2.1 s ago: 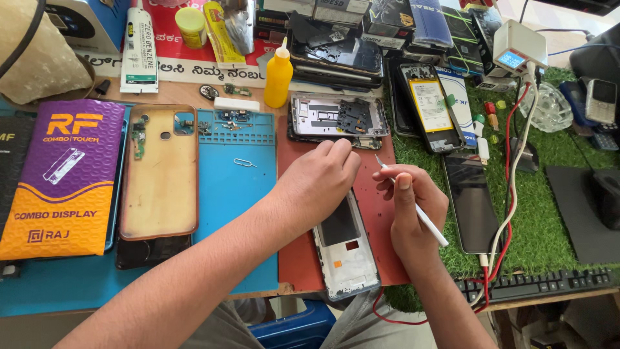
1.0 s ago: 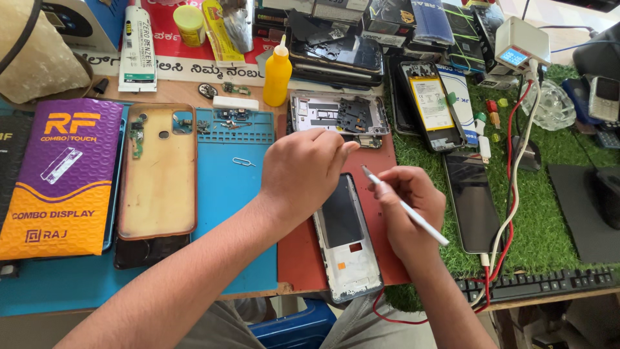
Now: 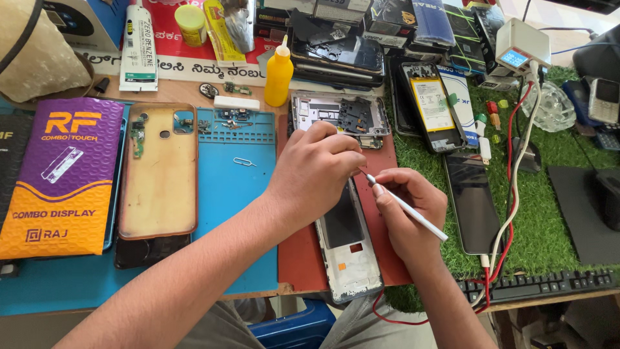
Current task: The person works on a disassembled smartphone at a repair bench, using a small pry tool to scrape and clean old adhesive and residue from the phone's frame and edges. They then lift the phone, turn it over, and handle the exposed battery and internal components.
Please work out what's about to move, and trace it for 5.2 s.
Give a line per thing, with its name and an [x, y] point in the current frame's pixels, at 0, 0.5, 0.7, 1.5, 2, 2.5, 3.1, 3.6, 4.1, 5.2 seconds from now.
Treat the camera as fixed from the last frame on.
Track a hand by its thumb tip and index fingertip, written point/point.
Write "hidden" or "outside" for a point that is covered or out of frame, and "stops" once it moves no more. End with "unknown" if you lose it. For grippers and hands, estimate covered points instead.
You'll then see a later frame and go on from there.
white-handled craft knife: [405, 206] [407, 205] [405, 202] [396, 204] [392, 203] [391, 202] [392, 203] [410, 198] [406, 201] [416, 198]
left hand: [348, 168]/[358, 165] [335, 159]/[341, 153] [335, 161]/[334, 156] [349, 197]/[342, 153] [349, 195]/[329, 153] [348, 196]/[328, 148] [348, 196]/[329, 152] [351, 194]/[334, 156] [324, 181]/[329, 176] [335, 186]/[346, 176]
right hand: [379, 188]/[379, 179] [384, 187]/[382, 180] [380, 184]/[378, 184] [369, 187]/[371, 187] [363, 190]/[365, 189] [363, 191]/[366, 189] [366, 190]/[368, 189] [393, 175]/[387, 184] [390, 176]/[382, 188] [405, 172]/[396, 181]

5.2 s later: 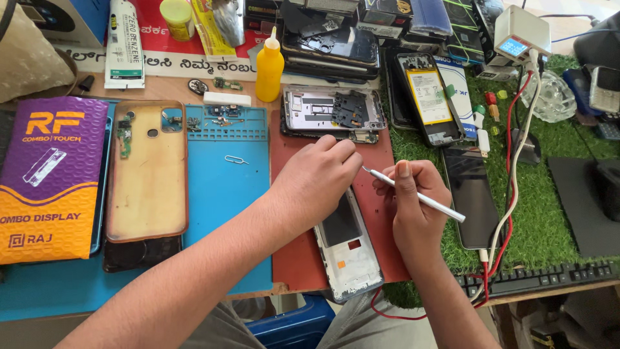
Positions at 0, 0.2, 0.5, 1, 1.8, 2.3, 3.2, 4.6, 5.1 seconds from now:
smartphone frame with grey and black plate: [344, 236] [345, 235] [345, 234] [346, 235] [347, 235] [350, 235] [351, 235] [355, 224] [356, 217]
white-handled craft knife: [414, 193] [414, 193] [413, 192] [413, 193] [432, 187] [430, 188] [429, 189] [390, 285] [387, 278]
left hand: [331, 182]/[342, 172] [331, 181]/[343, 170] [329, 178]/[341, 168] [347, 147]/[331, 159] [357, 221]/[362, 203] [356, 227]/[365, 222] [355, 221]/[363, 219] [357, 265]/[365, 254] [349, 274]/[370, 255]
right hand: [403, 166]/[393, 176] [404, 165]/[394, 177] [403, 164]/[393, 176] [405, 165]/[392, 178] [438, 164]/[423, 157] [437, 164]/[417, 160] [435, 166]/[410, 166] [369, 262]/[378, 254] [367, 257]/[378, 248]

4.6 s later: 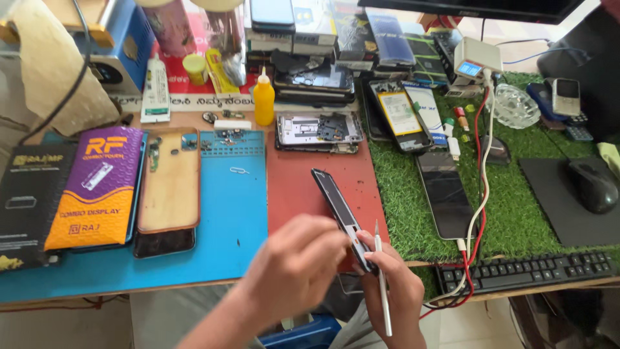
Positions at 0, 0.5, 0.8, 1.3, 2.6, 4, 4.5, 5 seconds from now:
smartphone frame with grey and black plate: [343, 221] [344, 217] [346, 216] [351, 214] [346, 270] [345, 272] [355, 284] [357, 283]
white-handled craft knife: [383, 281] [380, 275] [381, 275] [383, 276] [384, 332] [390, 330] [367, 286] [355, 282]
left hand: [343, 253]/[347, 239] [340, 266]/[355, 244] [310, 217]/[310, 208] [305, 168]/[301, 164] [304, 216]/[360, 206] [300, 216]/[356, 206] [316, 231]/[360, 212] [320, 234]/[367, 219]
right hand: [364, 262]/[369, 252] [361, 257]/[369, 247] [359, 256]/[372, 249] [365, 252]/[378, 243] [348, 335]/[356, 309] [365, 336]/[365, 318] [359, 298]/[370, 285] [349, 292]/[368, 288]

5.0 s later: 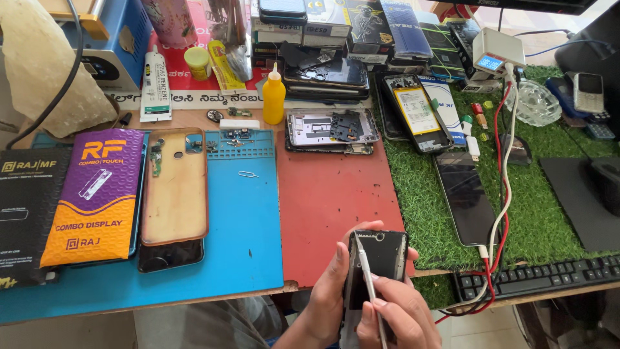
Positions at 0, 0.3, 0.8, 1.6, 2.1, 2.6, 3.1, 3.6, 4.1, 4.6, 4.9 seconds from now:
white-handled craft knife: [371, 291] [370, 292] [368, 294] [374, 293] [377, 292] [379, 292] [377, 293] [382, 291] stops
right hand: [365, 301]/[385, 298] [362, 295]/[379, 297] [363, 303]/[381, 301] [365, 303]/[384, 303] [369, 304]/[389, 304] [371, 306]/[393, 302] [373, 305]/[394, 301] [377, 304]/[397, 298] stops

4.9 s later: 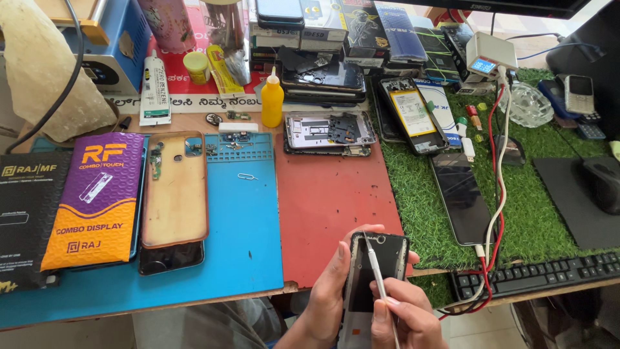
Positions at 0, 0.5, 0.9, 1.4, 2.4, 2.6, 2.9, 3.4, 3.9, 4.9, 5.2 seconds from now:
smartphone frame with grey and black plate: [372, 296] [372, 296] [372, 296] [380, 305] [376, 311] [361, 302] [322, 283] [345, 308] [359, 322] [358, 319] [358, 317]
white-handled craft knife: [382, 291] [381, 290] [385, 293] [439, 293] [441, 248] [426, 232] [423, 227] [441, 207] [417, 188] [389, 198] [386, 193]
left hand: [338, 239]/[383, 227] [337, 240]/[381, 227] [338, 241]/[382, 228] [352, 259]/[390, 241] [343, 253]/[380, 236] [314, 251]/[354, 224] [262, 247]/[303, 208] [310, 262]/[361, 235] [355, 309]/[395, 274] [344, 309]/[391, 269] [343, 310]/[391, 271]
right hand: [377, 304]/[397, 298] [377, 306]/[397, 298] [383, 308]/[403, 301] [394, 288]/[413, 287] [414, 247]/[430, 245] [406, 236]/[417, 236] [422, 221]/[417, 214] [437, 222]/[436, 207] [416, 189]/[413, 177] [391, 198]/[391, 189] [385, 194]/[384, 186]

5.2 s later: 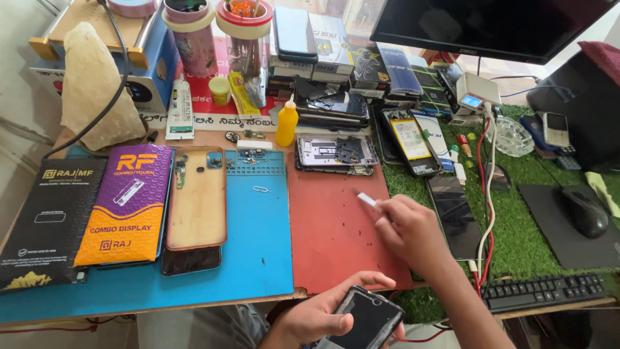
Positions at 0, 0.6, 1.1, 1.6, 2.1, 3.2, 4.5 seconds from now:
smartphone frame with grey and black plate: [359, 328] [361, 330] [366, 318] [277, 222] [295, 139] [296, 153] [306, 163]
white-handled craft knife: [386, 211] [380, 200] [362, 204] [338, 188] [349, 188] [354, 204] [363, 201]
left hand: [347, 318]/[391, 285] [340, 334]/[393, 290] [335, 309]/[391, 281] [224, 162]/[271, 149] [234, 86]/[288, 77] [238, 105]/[293, 96] [261, 104]/[314, 99]
right hand: [385, 212]/[383, 204] [380, 203]/[378, 193] [369, 207]/[364, 198] [338, 196]/[332, 186] [335, 197]/[330, 190] [361, 210]/[347, 201] [365, 211]/[356, 204]

